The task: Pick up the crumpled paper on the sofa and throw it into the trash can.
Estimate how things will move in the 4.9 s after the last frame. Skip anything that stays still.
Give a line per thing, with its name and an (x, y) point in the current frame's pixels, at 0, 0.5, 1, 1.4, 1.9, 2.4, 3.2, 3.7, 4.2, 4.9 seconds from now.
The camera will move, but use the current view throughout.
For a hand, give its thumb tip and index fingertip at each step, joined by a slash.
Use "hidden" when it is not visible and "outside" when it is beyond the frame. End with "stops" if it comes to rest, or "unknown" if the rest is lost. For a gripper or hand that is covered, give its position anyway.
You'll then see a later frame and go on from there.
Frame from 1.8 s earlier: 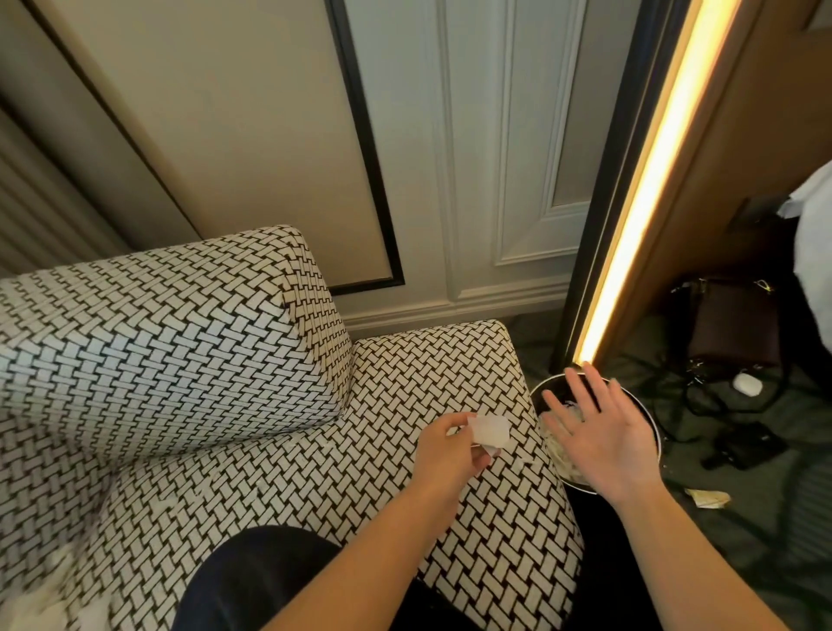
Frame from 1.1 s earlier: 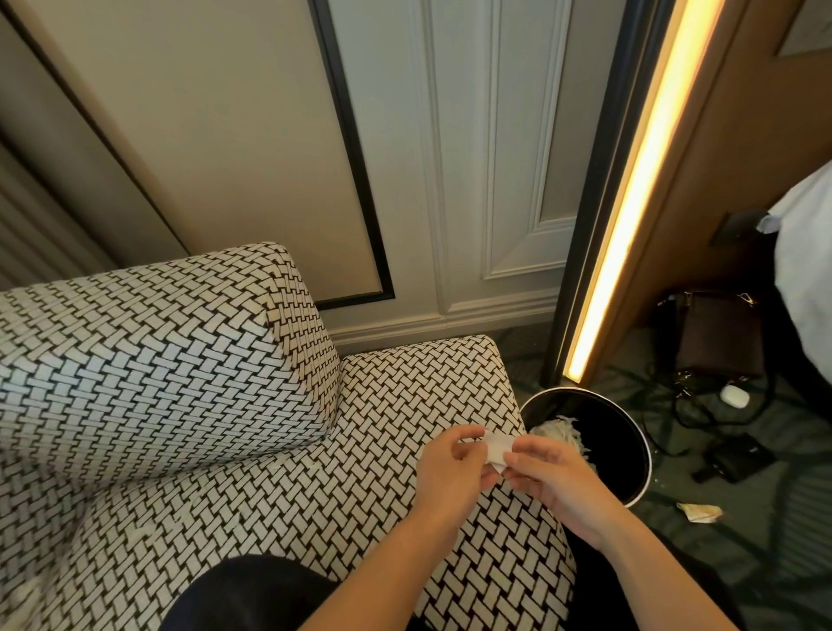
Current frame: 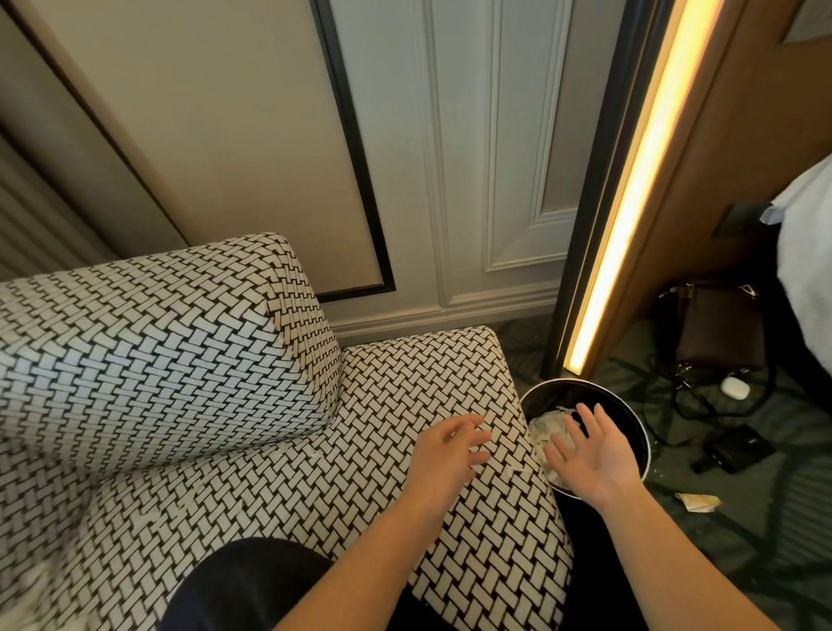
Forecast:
left hand: (470, 420)/(486, 412) (331, 405)/(358, 398) outside outside outside outside outside outside outside outside
right hand: (592, 406)/(572, 402) (500, 401)/(484, 384) (72, 514)/(51, 506) outside outside outside outside outside outside outside

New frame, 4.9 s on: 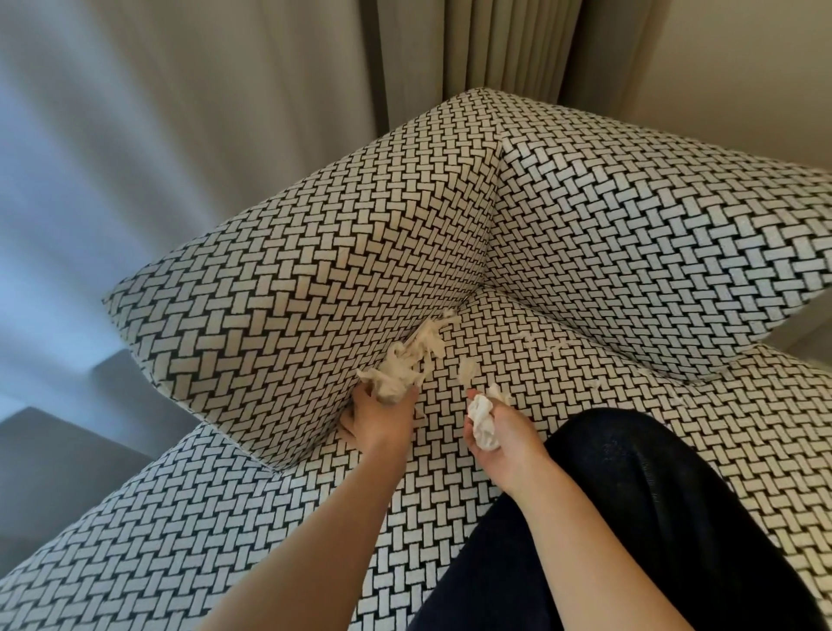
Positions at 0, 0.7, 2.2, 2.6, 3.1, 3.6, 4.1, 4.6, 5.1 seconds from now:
crumpled white tissue wad: (484, 420) (486, 414) (498, 401) (508, 396) (527, 388) (713, 412) outside outside hidden
long white tissue piece: hidden hidden (455, 335) (480, 338) (473, 341) (606, 305) outside outside outside
left hand: (415, 385)/(368, 382) (423, 385)/(385, 367) (458, 359)/(443, 336) (490, 369)/(490, 352) (461, 346)/(460, 353) (603, 297)/(599, 313) outside outside outside
right hand: (469, 397)/(463, 396) (477, 386)/(473, 390) (511, 368)/(494, 365) (523, 364)/(498, 358) (540, 362)/(520, 352) (735, 400)/(728, 376) outside outside outside

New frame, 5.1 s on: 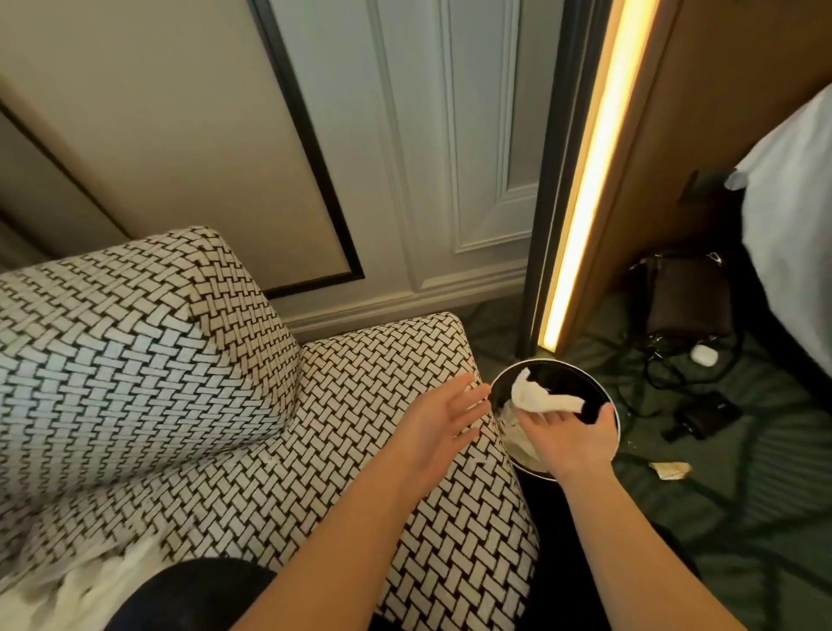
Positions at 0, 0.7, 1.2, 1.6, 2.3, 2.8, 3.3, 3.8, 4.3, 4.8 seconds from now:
white printed paper packet: hidden hidden hidden hidden (20, 548) (27, 541) (24, 527) (189, 449) (490, 403) hidden
ragged white tissue piece: hidden outside outside outside outside (29, 614) outside (83, 472) (408, 420) (489, 379)
left hand: (469, 379)/(478, 372) (381, 407)/(402, 393) (42, 483)/(78, 458) outside outside/(13, 597) outside/(13, 592) outside (29, 462)/(40, 441) (382, 417)/(383, 408) (467, 376)/(463, 370)
right hand: (594, 404)/(546, 400) (515, 415)/(498, 410) (253, 465)/(239, 484) (27, 584)/(53, 587) (41, 539)/(53, 549) (46, 530)/(43, 534) (62, 528)/(40, 530) (224, 463)/(224, 457) (509, 417)/(509, 412) (536, 373)/(542, 352)

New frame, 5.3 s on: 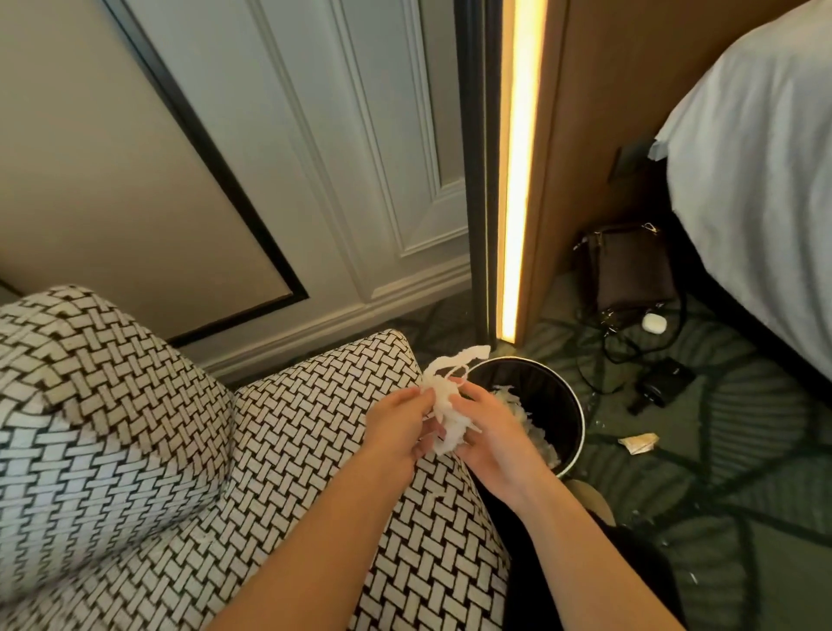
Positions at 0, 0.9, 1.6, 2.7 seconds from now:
left hand: (435, 393)/(432, 386) (444, 391)/(445, 381) (142, 553)/(179, 529) outside
right hand: (447, 396)/(442, 379) (515, 399)/(489, 400) (254, 520)/(247, 506) outside

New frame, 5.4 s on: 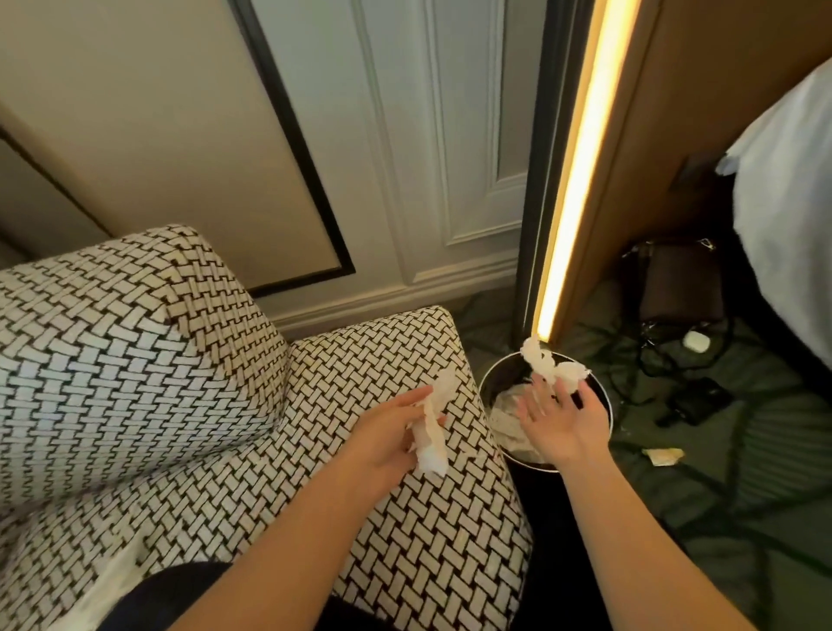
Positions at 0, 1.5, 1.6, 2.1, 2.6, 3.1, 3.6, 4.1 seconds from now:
left hand: (428, 416)/(437, 391) (465, 405)/(454, 382) (455, 411)/(451, 388) (284, 465)/(309, 438) outside outside outside outside
right hand: (570, 383)/(542, 373) (579, 377)/(528, 376) (573, 379)/(524, 375) (499, 377)/(464, 367) (50, 482)/(43, 475) outside outside outside

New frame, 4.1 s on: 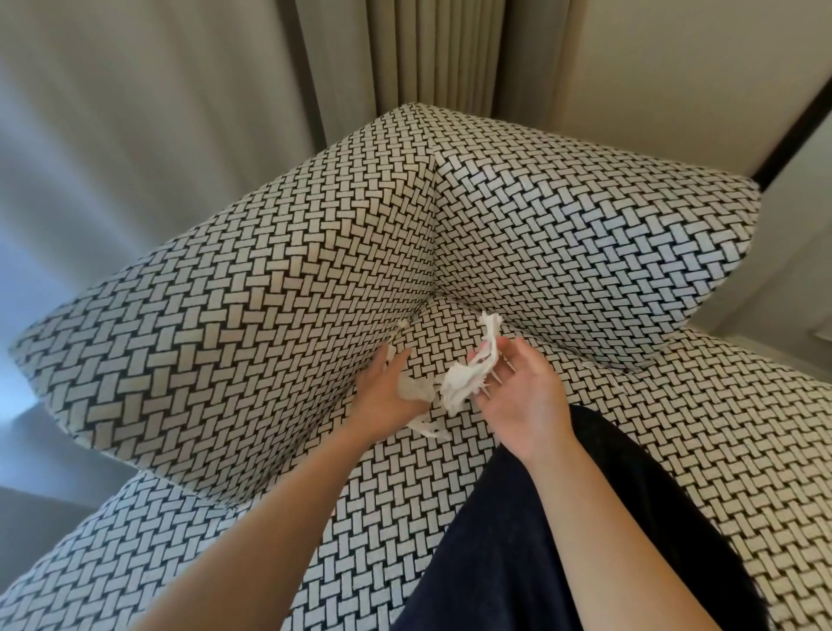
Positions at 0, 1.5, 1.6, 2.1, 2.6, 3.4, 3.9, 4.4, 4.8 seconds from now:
shredded white tissue clump: (469, 370) (632, 378) (713, 402) outside outside hidden hidden hidden hidden
shredded white tissue piece: (415, 388) (526, 335) (588, 340) outside outside outside hidden hidden hidden
thin white tissue strip: (496, 381) (496, 381) (496, 381) (496, 381) (496, 381) (496, 381) (496, 381) (496, 381) (477, 382)
left hand: (430, 401)/(407, 343) (540, 334)/(547, 336) (603, 335)/(606, 340) outside outside outside outside outside (721, 338)/(732, 343)
right hand: (508, 338)/(489, 341) (679, 368)/(656, 343) (771, 401)/(739, 374) outside outside outside outside outside (771, 394)/(760, 383)

